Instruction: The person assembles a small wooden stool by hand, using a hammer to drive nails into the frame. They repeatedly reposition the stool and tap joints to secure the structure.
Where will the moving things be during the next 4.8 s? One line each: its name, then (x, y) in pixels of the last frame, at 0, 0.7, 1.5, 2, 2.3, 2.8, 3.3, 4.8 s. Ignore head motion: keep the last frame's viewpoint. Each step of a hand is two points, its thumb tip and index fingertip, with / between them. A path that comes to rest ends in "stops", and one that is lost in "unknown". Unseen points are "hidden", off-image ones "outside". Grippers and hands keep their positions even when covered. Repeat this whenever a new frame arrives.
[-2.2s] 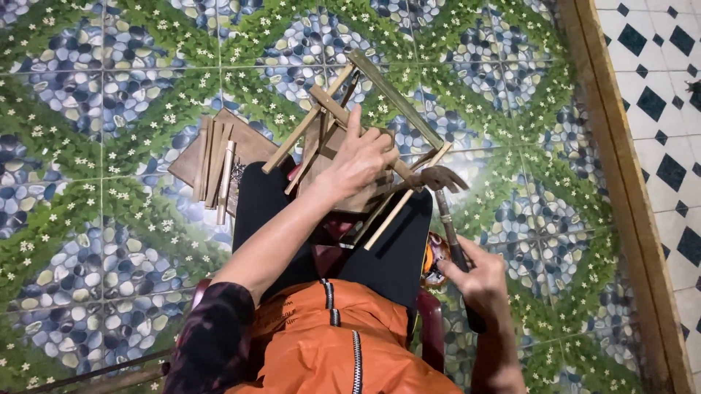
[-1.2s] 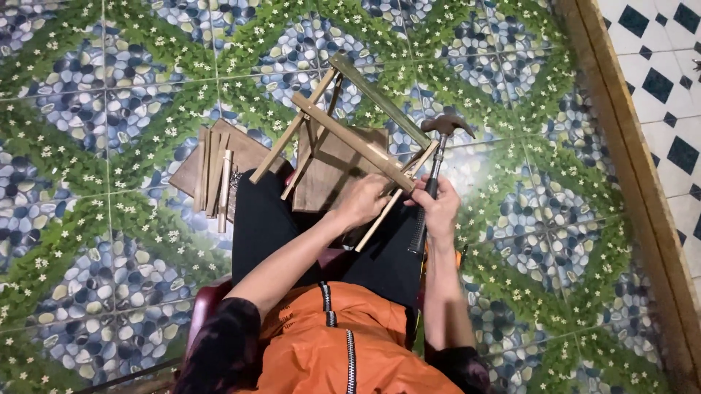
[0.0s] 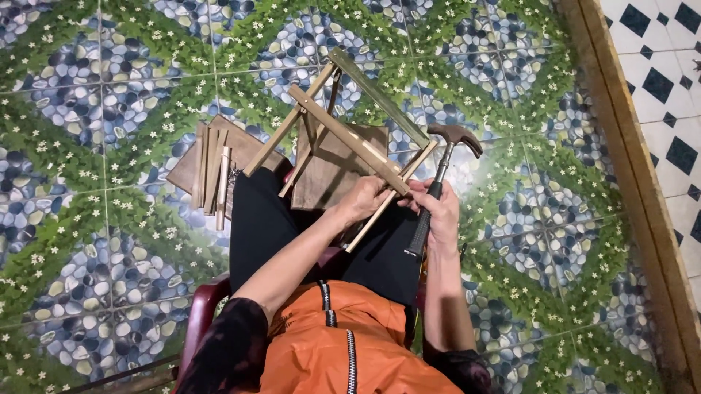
small wooden stool frame: (345, 142) (350, 146) (353, 144) (356, 143) (357, 143) (354, 145) (341, 140) (357, 171)
claw hammer with black grip: (437, 184) (445, 184) (450, 181) (454, 184) (454, 181) (455, 184) (448, 177) (471, 186)
left hand: (392, 194)/(381, 197) (396, 196)/(384, 196) (399, 197)/(391, 198) (401, 192)/(403, 194) (409, 186)/(408, 190) (410, 189)/(407, 189) (396, 201)/(408, 163) (354, 166)/(364, 140)
right hand: (414, 194)/(426, 184) (423, 185)/(434, 179) (437, 182)/(442, 178) (445, 183)/(447, 180) (447, 181)/(447, 180) (447, 182)/(447, 183) (435, 175)/(439, 179) (443, 205)/(456, 191)

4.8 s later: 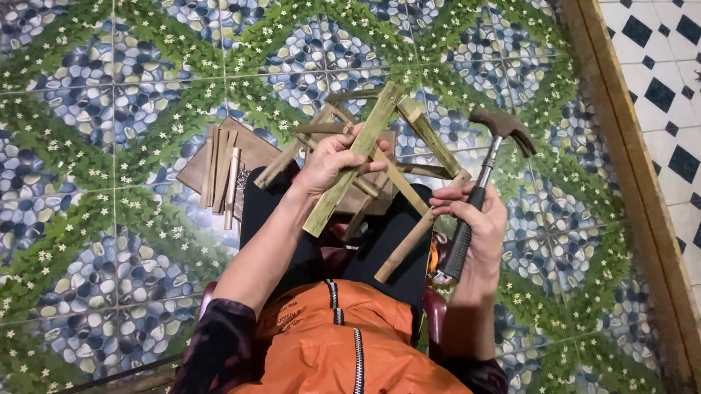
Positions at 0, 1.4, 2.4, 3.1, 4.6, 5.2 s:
small wooden stool frame: (367, 170) (360, 173) (380, 186) (376, 173) (362, 136) (365, 134)
claw hammer with black grip: (480, 186) (453, 194) (452, 211) (447, 196) (413, 192) (416, 180)
left hand: (364, 165)/(374, 140) (404, 218)/(408, 209) (417, 225)/(410, 224) (403, 215)/(404, 210) (352, 183)/(357, 153) (349, 178)/(353, 175)
right hand: (451, 204)/(464, 190) (431, 194)/(442, 194) (438, 202)/(437, 200) (427, 198)/(430, 199) (397, 191)/(405, 186) (394, 183)/(404, 178)

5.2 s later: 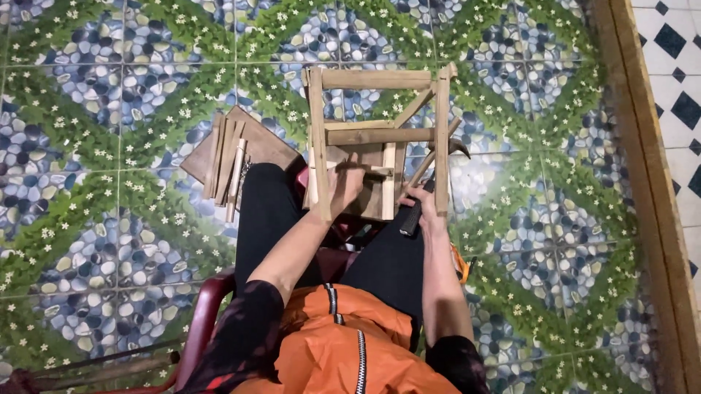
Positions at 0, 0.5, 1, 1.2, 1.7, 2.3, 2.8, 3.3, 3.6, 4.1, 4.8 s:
claw hammer with black grip: (427, 186) (420, 192) (419, 196) (422, 194) (435, 243) (413, 265) (416, 261) (420, 263) (419, 265) (418, 261) (410, 252)
left hand: (358, 177)/(362, 175) (363, 167)/(367, 160) (371, 184)/(378, 162) (370, 193)/(377, 163) (367, 188)/(377, 162) (362, 194)/(377, 165) (362, 193)/(378, 167) (407, 203)/(404, 181) (407, 201)/(405, 192) (401, 204)/(404, 197) (372, 211)/(385, 189)
right hand: (404, 187)/(415, 182) (396, 197)/(400, 189) (400, 195)/(408, 185) (401, 195)/(410, 188) (417, 244)/(426, 239) (400, 280)/(406, 267) (402, 271)/(408, 258) (407, 273)/(412, 262) (405, 275)/(412, 264) (405, 274)/(411, 265) (397, 271)/(404, 257)

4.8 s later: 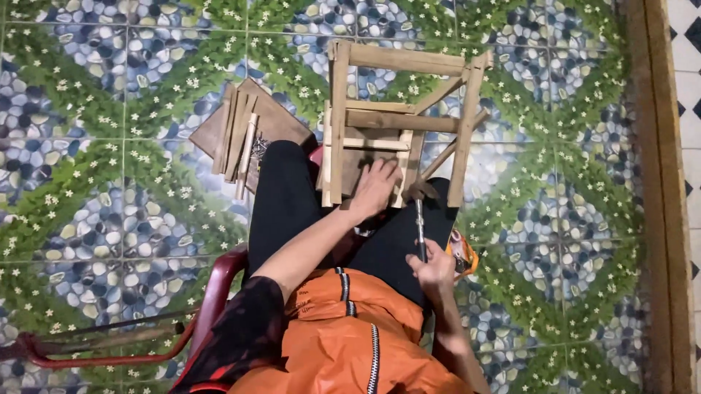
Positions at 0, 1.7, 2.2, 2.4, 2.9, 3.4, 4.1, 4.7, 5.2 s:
claw hammer with black grip: (421, 239) (419, 200) (422, 203) (419, 201) (415, 200) (420, 198) (415, 206) (414, 199) (412, 192)
left hand: (382, 195)/(398, 174) (324, 218)/(322, 218) (256, 177)/(260, 171) (254, 175)/(263, 166) (266, 164)/(261, 174) (263, 185)/(270, 178) (400, 162)/(398, 156) (401, 147)/(404, 143) (396, 146)/(403, 144)
right hand: (407, 257)/(414, 243) (410, 218)/(419, 204) (413, 220)/(422, 208) (411, 221)/(419, 209) (406, 219)/(414, 207) (410, 220)/(417, 208) (406, 220)/(414, 206) (403, 216)/(414, 204) (401, 204)/(408, 191)

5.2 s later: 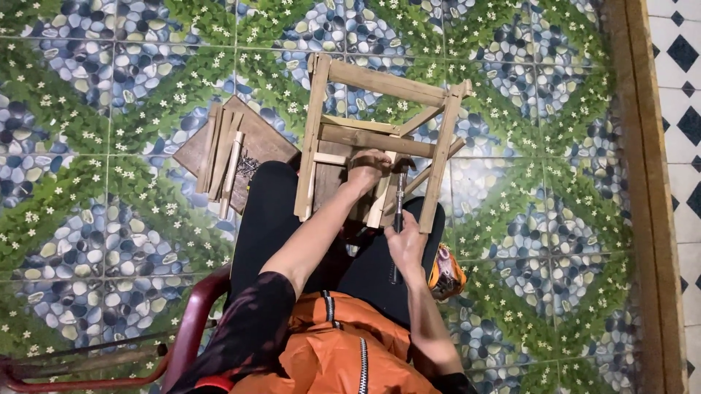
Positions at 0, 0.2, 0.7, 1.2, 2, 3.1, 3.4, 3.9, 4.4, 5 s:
left hand: (383, 165)/(391, 164) (379, 170)/(384, 167) (381, 172)/(382, 169) (383, 175)/(386, 171) (379, 173)/(384, 171) (386, 169)/(385, 169) (385, 169)/(384, 170) (379, 168)/(386, 161) (377, 181)/(380, 185) (376, 178)/(379, 178)

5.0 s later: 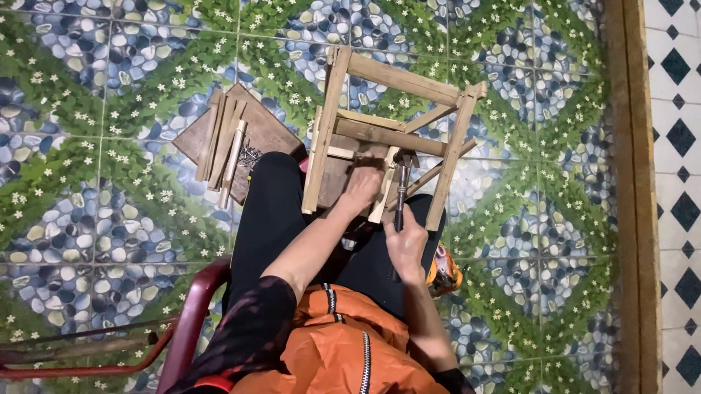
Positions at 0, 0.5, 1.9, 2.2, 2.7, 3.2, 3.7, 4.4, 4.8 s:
left hand: (379, 173)/(382, 173) (381, 173)/(387, 168) (388, 162)/(386, 165) (387, 161)/(383, 168) (388, 161)/(385, 163) (384, 167)/(385, 161) (392, 161)/(394, 161) (387, 166)/(385, 160) (386, 169)/(385, 165)

